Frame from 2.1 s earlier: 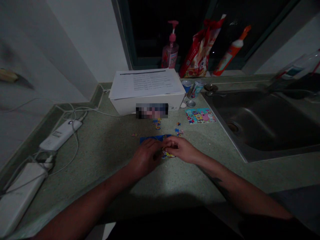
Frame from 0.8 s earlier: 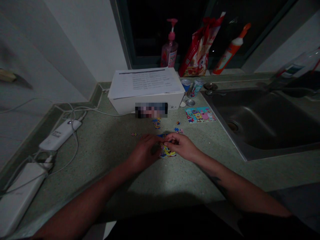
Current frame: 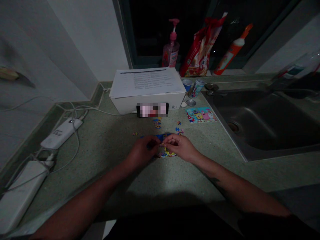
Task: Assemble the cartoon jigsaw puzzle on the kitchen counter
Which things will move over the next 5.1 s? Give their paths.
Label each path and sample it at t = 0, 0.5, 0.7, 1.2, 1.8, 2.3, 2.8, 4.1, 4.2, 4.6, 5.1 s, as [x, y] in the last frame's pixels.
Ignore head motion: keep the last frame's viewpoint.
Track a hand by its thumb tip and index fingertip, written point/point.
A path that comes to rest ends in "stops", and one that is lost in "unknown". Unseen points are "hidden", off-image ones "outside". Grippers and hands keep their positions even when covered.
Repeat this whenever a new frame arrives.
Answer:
left hand: [159, 146]/[160, 145] [162, 144]/[159, 144] [162, 144]/[159, 144] [164, 145]/[161, 145] [158, 146]/[157, 145] [159, 148]/[158, 147] [157, 148]/[157, 148] [157, 149]/[159, 148] [157, 149]/[159, 149] [156, 150]/[159, 152] [156, 149]/[158, 153]
right hand: [162, 146]/[163, 145] [161, 151]/[159, 144] [161, 150]/[158, 139] [161, 149]/[159, 140] [163, 145]/[161, 143] [163, 148]/[160, 146] [163, 149]/[161, 148] stops

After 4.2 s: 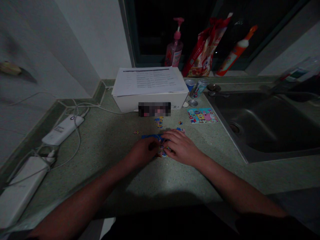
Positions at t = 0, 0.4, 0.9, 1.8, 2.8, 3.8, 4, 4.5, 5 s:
left hand: [158, 148]/[160, 148] [157, 149]/[160, 151] [157, 149]/[159, 152] [156, 148]/[160, 150] [155, 140]/[155, 140] [162, 144]/[158, 144] [161, 143]/[158, 144] [161, 145]/[158, 145] [157, 146]/[159, 145]
right hand: [164, 148]/[163, 149] [164, 148]/[163, 149] [164, 149]/[162, 149] [164, 149]/[162, 148] [166, 142]/[165, 142] [164, 146]/[163, 144] [165, 145]/[163, 143] [166, 144]/[165, 145] [166, 146]/[164, 147]

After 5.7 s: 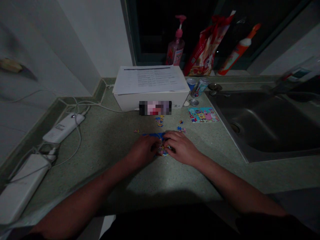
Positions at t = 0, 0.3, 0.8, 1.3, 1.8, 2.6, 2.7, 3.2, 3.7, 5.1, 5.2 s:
small pink and yellow jigsaw piece: [162, 147] [163, 147] [163, 146] [170, 125] stops
left hand: [157, 146]/[160, 147] [157, 146]/[160, 148] [157, 146]/[160, 145] [141, 128]/[143, 126] [124, 116]/[125, 117] [126, 116]/[127, 116] [126, 116]/[127, 116] [127, 115]/[128, 116] [128, 114]/[129, 115] [131, 116]/[132, 117] [136, 120]/[137, 119]
right hand: [166, 147]/[165, 149] [166, 148]/[165, 149] [166, 146]/[165, 148] [175, 127]/[174, 128] [191, 118]/[188, 116] [188, 118]/[184, 116] [184, 120]/[181, 119] [160, 121]/[159, 122] [159, 123]/[155, 122] [159, 123]/[158, 123] [160, 123]/[158, 122]

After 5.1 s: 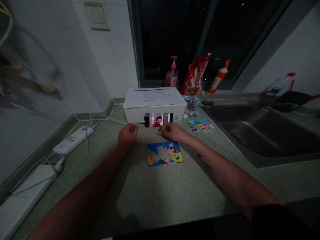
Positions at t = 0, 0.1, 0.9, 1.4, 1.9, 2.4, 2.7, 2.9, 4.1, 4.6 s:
small multicolored jigsaw piece: [162, 131] [162, 131] [169, 146] [167, 153] [168, 153] [168, 152] [168, 154] stops
left hand: [137, 128]/[137, 129] [141, 131]/[142, 131] [161, 150]/[164, 151] [163, 154]/[165, 156] [164, 156]/[166, 157] [164, 158]/[165, 158] [163, 158]/[165, 158] [163, 158]/[165, 159] [166, 161]/[167, 162] [165, 161]/[167, 162]
right hand: [163, 134]/[162, 134] [163, 133]/[162, 133] [168, 148]/[169, 146] [168, 154]/[169, 153] [169, 155]/[170, 154] [173, 153]/[171, 154] [173, 155]/[170, 156] stops

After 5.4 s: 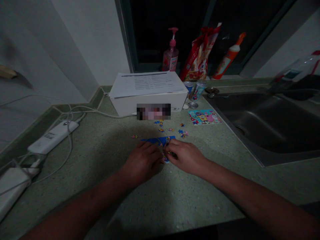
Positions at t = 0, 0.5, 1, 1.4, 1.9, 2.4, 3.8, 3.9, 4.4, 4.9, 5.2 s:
left hand: [161, 159]/[162, 160] [141, 137]/[144, 138] [130, 125]/[131, 126] [130, 126]/[132, 125] [131, 126]/[132, 126] [130, 126]/[132, 126] [131, 128]/[134, 126] [132, 128]/[134, 127] [132, 128]/[135, 126] [134, 138]/[136, 136] [134, 137]/[137, 137]
right hand: [168, 152]/[167, 156] [173, 142]/[169, 143] [182, 123]/[180, 124] [182, 122]/[179, 124] [182, 122]/[179, 124] [182, 123]/[179, 123] [182, 123]/[179, 124] [182, 123]/[178, 124] [181, 122]/[178, 122] stops

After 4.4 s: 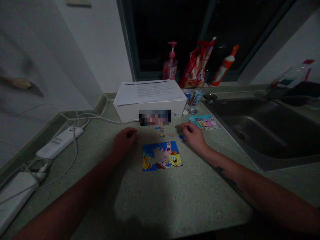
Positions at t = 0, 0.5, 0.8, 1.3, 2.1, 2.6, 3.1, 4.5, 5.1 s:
small yellow patterned jigsaw piece: [137, 141] [138, 142] [138, 142] [139, 142] [139, 142] [139, 141] [139, 141] [137, 141] [151, 151]
left hand: [135, 133]/[137, 132] [136, 143]/[138, 141] [136, 142]/[139, 142] [134, 143]/[141, 143] [137, 145]/[139, 140] [135, 145]/[141, 141] [135, 145]/[140, 141] [135, 143]/[136, 142] [150, 149]/[149, 147]
right hand: [181, 127]/[179, 128] [183, 126]/[180, 125] [182, 126]/[180, 126] [182, 127]/[180, 127] [182, 126]/[180, 127] [182, 127]/[179, 127] [181, 126]/[180, 127] [190, 118]/[185, 132] [164, 152]/[160, 148]

